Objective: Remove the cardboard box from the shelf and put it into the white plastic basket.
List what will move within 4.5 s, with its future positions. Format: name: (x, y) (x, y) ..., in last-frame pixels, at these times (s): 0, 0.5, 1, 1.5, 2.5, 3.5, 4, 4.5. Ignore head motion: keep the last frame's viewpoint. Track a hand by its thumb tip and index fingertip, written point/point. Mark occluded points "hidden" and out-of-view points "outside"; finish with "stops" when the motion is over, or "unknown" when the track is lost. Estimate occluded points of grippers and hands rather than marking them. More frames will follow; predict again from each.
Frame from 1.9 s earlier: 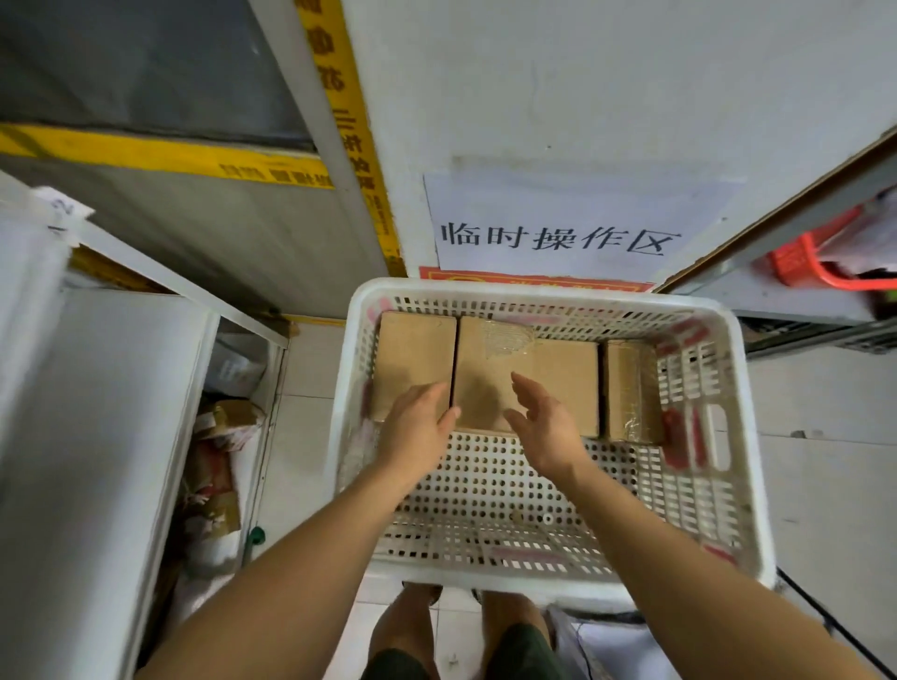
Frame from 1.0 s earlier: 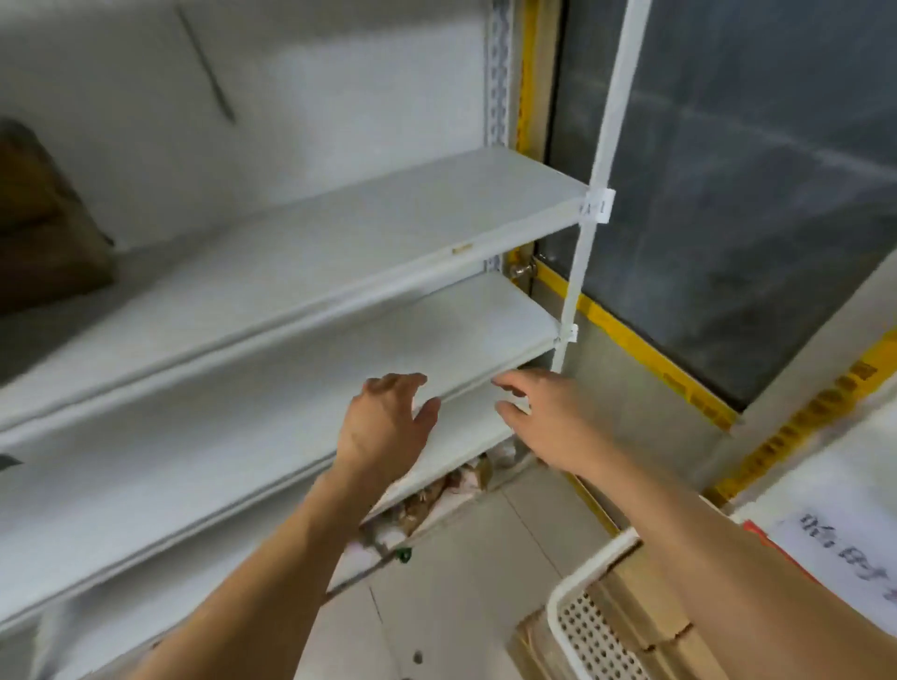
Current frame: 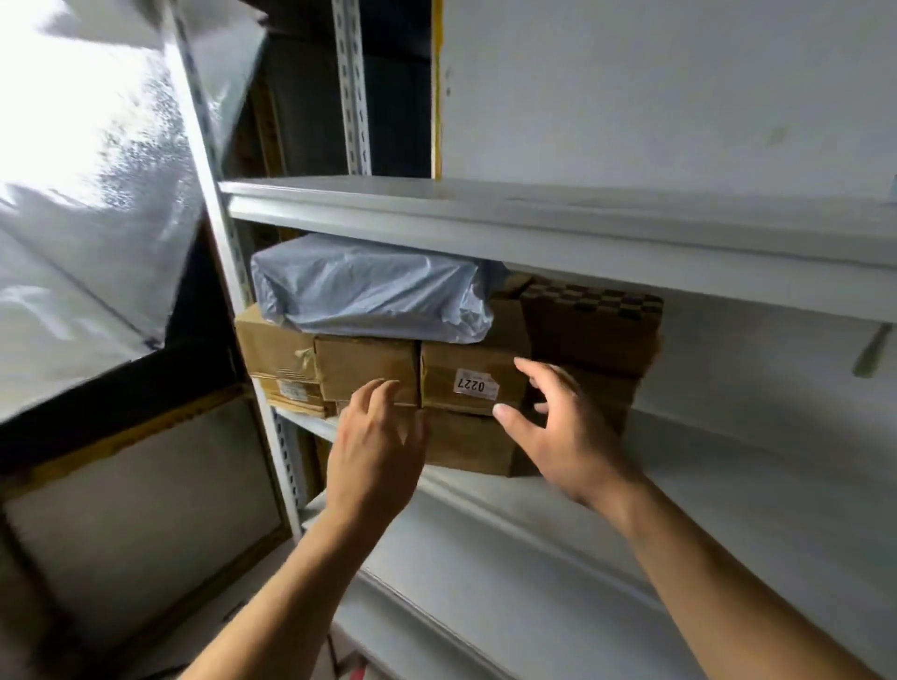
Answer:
gray plastic-wrapped parcel: (371, 287) (375, 286) (383, 297) (519, 372) outside hidden hidden hidden
left hand: (423, 412)/(398, 381) (318, 293)/(264, 265) (319, 305)/(285, 263) (429, 404)/(380, 321) outside unknown
right hand: (501, 400)/(516, 350) (422, 317)/(473, 283) (439, 340)/(469, 325) (644, 435)/(679, 422) unknown

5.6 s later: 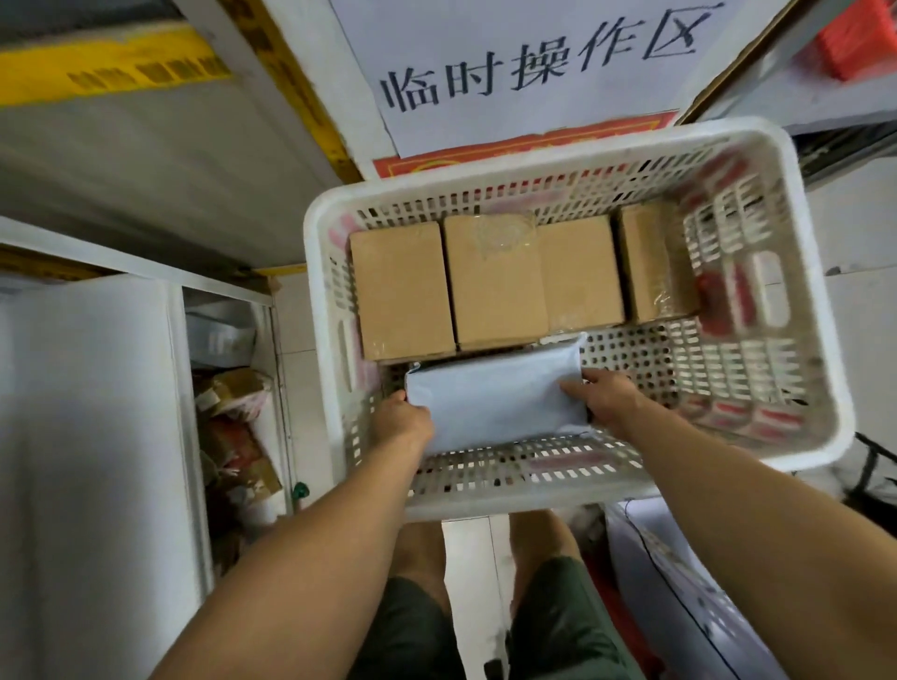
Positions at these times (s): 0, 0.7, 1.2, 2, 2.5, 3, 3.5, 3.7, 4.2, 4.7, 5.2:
gray plastic-wrapped parcel: (498, 397) (471, 389) (458, 396) stops
left hand: (414, 410)/(418, 400) (413, 391)/(393, 370) (316, 341)/(320, 314) unknown
right hand: (560, 385)/(565, 383) (537, 385)/(540, 368) (452, 363)/(446, 318) unknown

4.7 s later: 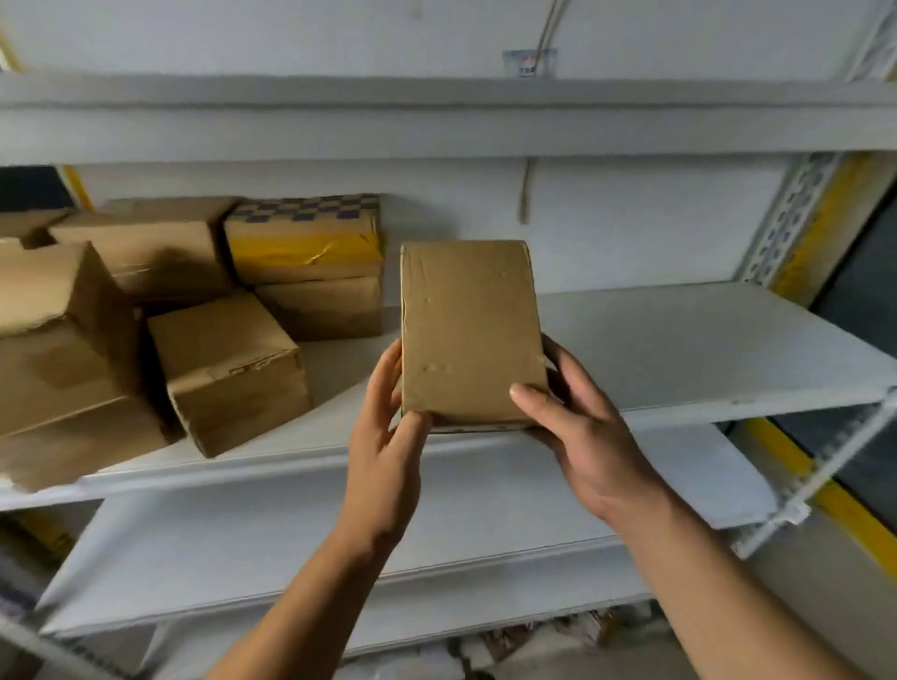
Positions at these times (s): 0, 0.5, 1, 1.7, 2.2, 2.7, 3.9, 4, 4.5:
cardboard box labeled 0227: (471, 334) outside outside outside outside outside stops
left hand: (430, 394)/(413, 340) (867, 623)/(857, 544) outside outside outside outside (435, 497)/(403, 453) (366, 475)/(334, 436) (206, 386)/(184, 396)
right hand: (517, 393)/(522, 336) outside outside outside outside outside (537, 500)/(524, 452) (462, 472)/(452, 425) (261, 348)/(299, 318)

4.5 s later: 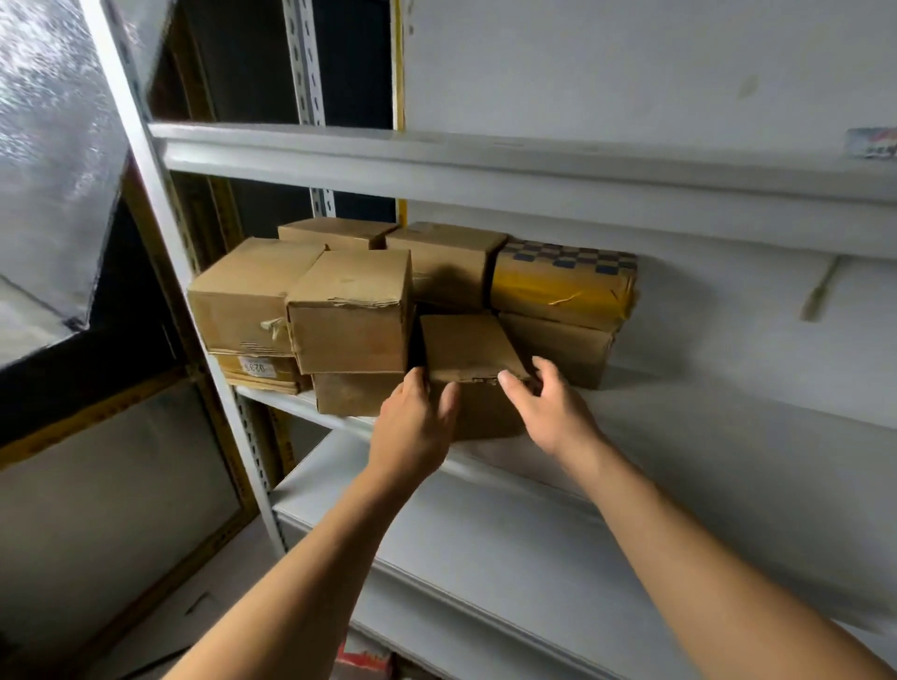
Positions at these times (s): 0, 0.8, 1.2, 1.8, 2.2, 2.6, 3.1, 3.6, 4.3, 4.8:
cardboard box with torn corrugated patch: (469, 373) (563, 367) outside hidden hidden hidden hidden hidden hidden hidden
left hand: (455, 384)/(432, 385) (535, 406)/(517, 368) (823, 542)/(803, 475) unknown
right hand: (503, 368)/(533, 351) (584, 406)/(599, 384) outside unknown

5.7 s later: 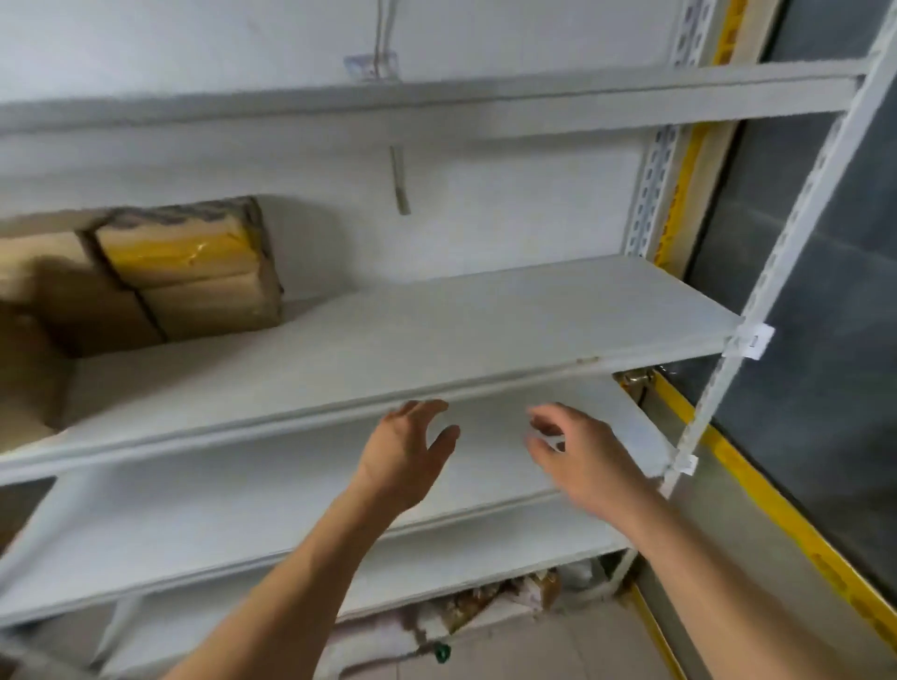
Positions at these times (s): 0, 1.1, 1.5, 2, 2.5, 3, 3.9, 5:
cardboard box with frayed edge: hidden outside outside outside (201, 303) (566, 401) outside outside
left hand: (456, 427)/(444, 405) outside outside outside (149, 344)/(146, 311) (508, 425)/(508, 384) outside outside
right hand: (528, 438)/(528, 411) outside outside outside (249, 331)/(256, 300) (598, 456)/(624, 420) outside outside

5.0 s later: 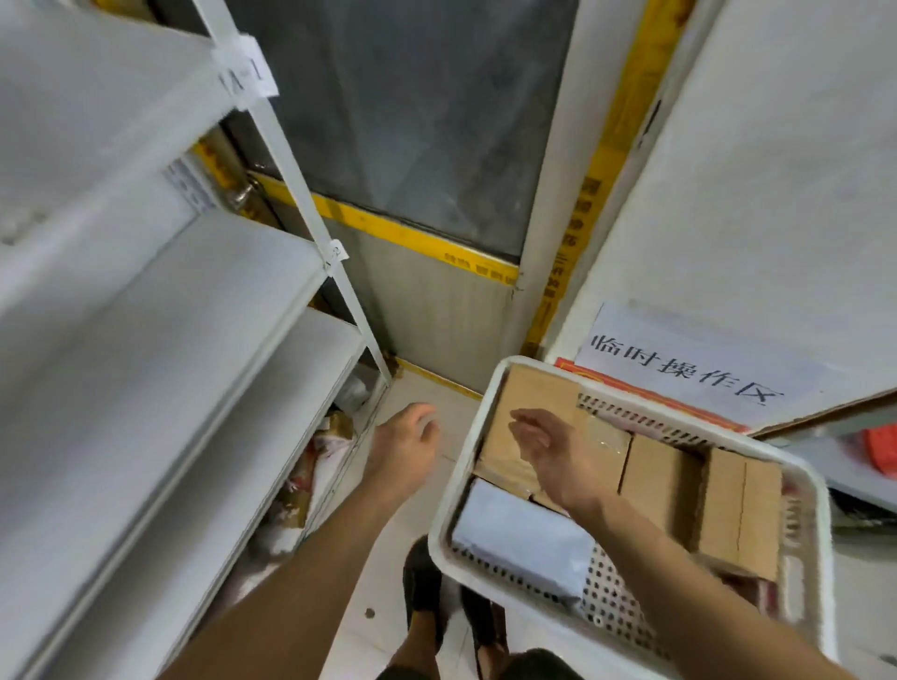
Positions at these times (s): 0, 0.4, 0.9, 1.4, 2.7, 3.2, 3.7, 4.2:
cardboard box with tape and pen mark: hidden hidden hidden hidden hidden hidden (284, 407) (610, 442)
left hand: (434, 423)/(436, 409) (108, 514)/(98, 478) unknown
right hand: (517, 425)/(509, 419) (254, 453)/(239, 435) outside unknown

